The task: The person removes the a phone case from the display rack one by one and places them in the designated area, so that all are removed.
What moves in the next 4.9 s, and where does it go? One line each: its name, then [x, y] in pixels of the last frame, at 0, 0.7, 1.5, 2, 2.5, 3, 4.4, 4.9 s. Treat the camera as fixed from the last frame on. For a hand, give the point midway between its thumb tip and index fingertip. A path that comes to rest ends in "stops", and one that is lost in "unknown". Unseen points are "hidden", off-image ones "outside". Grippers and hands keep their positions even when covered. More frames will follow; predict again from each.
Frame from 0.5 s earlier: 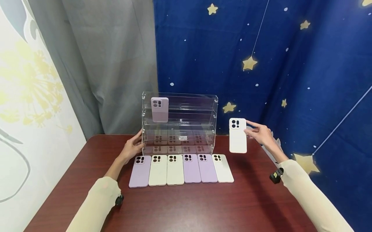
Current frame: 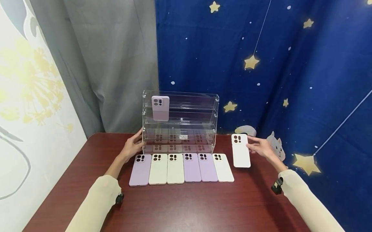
white phone case: [241, 151] [238, 162] [238, 167] [233, 171] stops
right hand: [244, 141] [240, 153] [239, 160] [232, 146] [216, 128] [200, 118] [169, 104] [163, 102]

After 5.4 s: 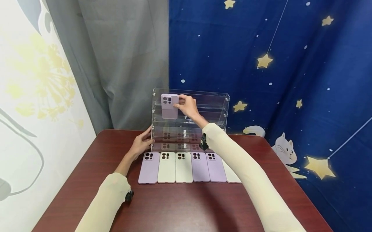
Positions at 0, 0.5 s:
right hand: [171, 101] [176, 95]

